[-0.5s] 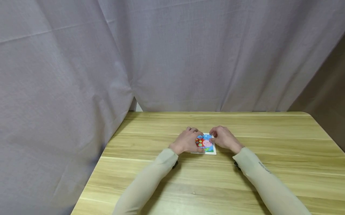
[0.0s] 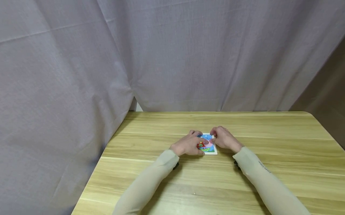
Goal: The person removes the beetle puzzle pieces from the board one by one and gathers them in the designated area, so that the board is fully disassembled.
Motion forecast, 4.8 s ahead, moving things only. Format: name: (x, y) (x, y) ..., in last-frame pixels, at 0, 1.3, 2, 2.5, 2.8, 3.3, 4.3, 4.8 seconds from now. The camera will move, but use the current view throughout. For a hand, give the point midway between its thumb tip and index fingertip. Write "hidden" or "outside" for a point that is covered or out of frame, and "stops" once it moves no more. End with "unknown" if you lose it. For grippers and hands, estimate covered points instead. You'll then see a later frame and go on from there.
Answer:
blue sky corner puzzle piece: (209, 137) (209, 138) (212, 136) (224, 136) (232, 136) (242, 137) (250, 137) (250, 137)
right hand: (216, 138) (216, 139) (219, 138) (231, 137) (238, 137) (248, 137) (257, 138) (256, 137)

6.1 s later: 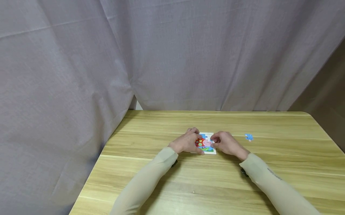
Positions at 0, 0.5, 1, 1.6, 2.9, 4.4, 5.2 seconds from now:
pink beetle face puzzle piece: (208, 143) (208, 142) (208, 142) (207, 142) (214, 141) (247, 145) (251, 146)
right hand: (216, 143) (216, 143) (216, 140) (215, 140) (221, 141) (254, 146) (258, 146)

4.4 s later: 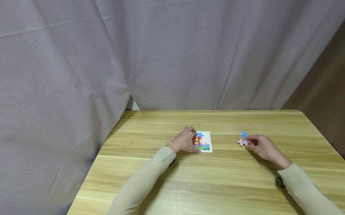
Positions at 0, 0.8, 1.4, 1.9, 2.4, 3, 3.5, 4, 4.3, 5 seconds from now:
right hand: (249, 143) (253, 143) (254, 143) (242, 141) (225, 141) (214, 145) (213, 148) stops

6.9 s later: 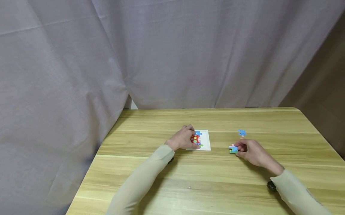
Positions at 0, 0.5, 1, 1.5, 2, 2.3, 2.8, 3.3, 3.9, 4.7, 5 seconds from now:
blue and green corner puzzle piece: (233, 149) (244, 152) (247, 152) stops
right hand: (240, 151) (251, 153) (254, 152) (254, 152) (254, 152) (253, 150) (235, 143) (215, 138) (207, 134) stops

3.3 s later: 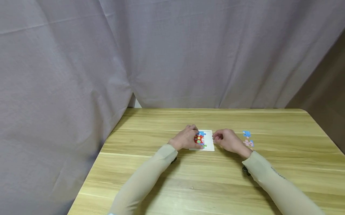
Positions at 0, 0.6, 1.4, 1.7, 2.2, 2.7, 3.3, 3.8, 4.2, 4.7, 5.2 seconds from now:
blue sky edge puzzle piece: (202, 133) (202, 133) (201, 133) (201, 133) (201, 133) (200, 133) (201, 132) (210, 132) (218, 131) (228, 132) (232, 132)
right hand: (218, 139) (211, 134) (210, 133) (211, 133) (211, 133) (211, 133) (212, 133) (219, 132) (227, 132) (237, 132) (241, 132)

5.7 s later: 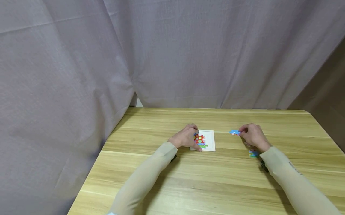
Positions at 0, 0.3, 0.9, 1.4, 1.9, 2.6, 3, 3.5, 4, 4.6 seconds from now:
red spotted puzzle piece: (201, 140) (201, 140) (201, 140) (201, 140) (201, 140) (201, 139) (201, 139) (202, 138) (208, 137) (220, 139)
right hand: (243, 133) (244, 133) (235, 133) (217, 136) (209, 139) (209, 140) (209, 139) (209, 139) (215, 138) (225, 139)

